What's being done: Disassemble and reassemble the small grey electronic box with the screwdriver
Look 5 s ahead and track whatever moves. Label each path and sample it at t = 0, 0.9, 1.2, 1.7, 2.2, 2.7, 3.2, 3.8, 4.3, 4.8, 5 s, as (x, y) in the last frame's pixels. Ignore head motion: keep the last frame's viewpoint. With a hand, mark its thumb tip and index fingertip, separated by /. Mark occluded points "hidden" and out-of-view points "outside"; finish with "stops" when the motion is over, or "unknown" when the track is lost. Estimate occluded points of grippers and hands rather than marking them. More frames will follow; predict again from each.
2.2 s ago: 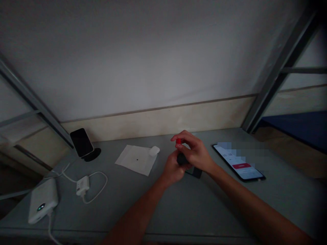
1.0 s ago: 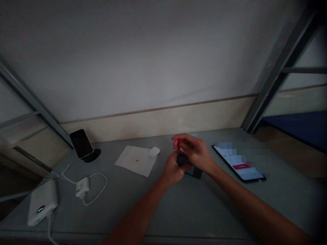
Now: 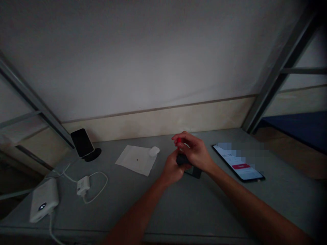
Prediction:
small grey electronic box: (189, 165) (189, 165) (189, 166) (188, 164) (182, 163) (181, 162) (172, 155) (176, 147) (181, 148) stops
red-handled screwdriver: (179, 142) (179, 144) (179, 143) (181, 140) (189, 139) (190, 138) (191, 139) (189, 141) stops
left hand: (191, 167)/(188, 155) (190, 166)/(188, 156) (189, 167)/(188, 156) (191, 165)/(185, 152) (179, 155)/(177, 148) (188, 174)/(186, 157) (169, 146)/(170, 154) (162, 143)/(164, 140) (164, 162)/(166, 164) (162, 159)/(164, 161) (168, 164)/(167, 161)
right hand: (178, 143)/(174, 141) (179, 143)/(173, 140) (180, 143)/(173, 138) (182, 140)/(177, 136) (191, 133)/(189, 131) (192, 133)/(191, 131) (191, 131)/(187, 131) (179, 142)/(178, 141) (183, 143)/(182, 144) stops

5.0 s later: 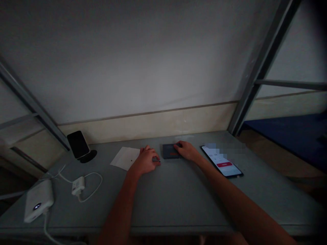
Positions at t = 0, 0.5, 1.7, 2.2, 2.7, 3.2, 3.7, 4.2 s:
small grey electronic box: (173, 151) (173, 151) (172, 157) (170, 160) (172, 166) (177, 161) (177, 165) (179, 168)
red-handled screwdriver: (179, 145) (179, 144) (181, 145) (176, 147) (180, 140) (172, 140) (171, 140) (168, 142)
left hand: (160, 164)/(160, 162) (161, 160)/(162, 163) (173, 163)/(173, 153) (159, 147)/(162, 147) (166, 176)/(174, 160) (170, 155)/(174, 157) (166, 153)/(171, 155) (169, 155)/(173, 154)
right hand: (175, 146)/(175, 147) (175, 145)/(176, 147) (177, 147)/(173, 145) (170, 150)/(168, 148) (177, 138)/(174, 136) (171, 137)/(172, 135) (169, 139)/(170, 138) (168, 143)/(162, 138)

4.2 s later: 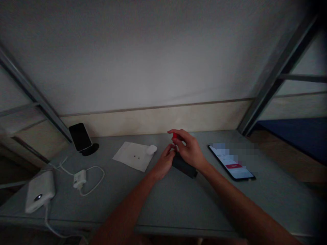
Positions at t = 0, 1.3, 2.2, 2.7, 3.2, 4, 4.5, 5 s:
right hand: (176, 139)/(169, 133) (178, 138)/(172, 138) (176, 139)/(170, 135) (176, 139)/(170, 137) (177, 140)/(170, 138) (177, 139)/(172, 139) (178, 139)/(172, 139) (181, 138)/(174, 136)

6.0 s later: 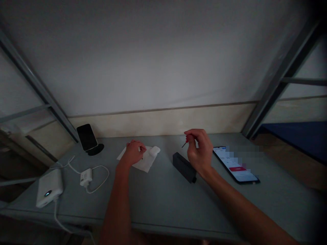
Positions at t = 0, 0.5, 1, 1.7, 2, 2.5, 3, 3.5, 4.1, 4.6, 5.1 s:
small grey electronic box: (184, 167) (184, 167) (178, 158) (175, 158) stops
left hand: (151, 145)/(149, 140) (173, 159)/(174, 148) (174, 157)/(173, 151) (177, 158)/(178, 153) (176, 158)/(177, 153) (176, 158)/(178, 153) (176, 158)/(178, 152) (176, 159)/(178, 153) (175, 159)/(178, 152) (176, 159)/(180, 153) (175, 158)/(181, 155)
right hand: (191, 136)/(186, 135) (193, 134)/(189, 132) (191, 131)/(192, 129) (188, 133)/(189, 131) (186, 134)/(187, 132) (184, 136)/(182, 138) (183, 137)/(179, 137) stops

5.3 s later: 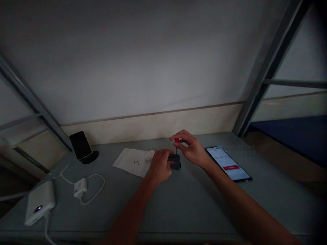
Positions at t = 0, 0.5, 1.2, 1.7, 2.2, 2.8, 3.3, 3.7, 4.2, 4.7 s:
red-handled screwdriver: (177, 144) (178, 145) (178, 144) (177, 142) (180, 140) (181, 140) (182, 139) (187, 136) (187, 137) (183, 146)
tiny black screw: hidden hidden hidden hidden hidden hidden hidden (179, 150) (156, 158) (136, 166)
left hand: (170, 161)/(174, 157) (171, 162)/(176, 157) (171, 161)/(176, 159) (170, 161)/(176, 158) (171, 161)/(177, 158) (176, 160)/(177, 159) (177, 155)/(176, 158) (176, 149)/(176, 151) (135, 162)/(136, 163) (163, 161)/(163, 152)
right hand: (175, 143)/(171, 141) (177, 141)/(172, 141) (177, 143)/(172, 140) (177, 142)/(172, 138) (178, 141)/(175, 136) (180, 139)/(177, 137) (180, 139)/(179, 137) (184, 134)/(185, 133) (185, 134)/(186, 133) (177, 151)/(174, 149)

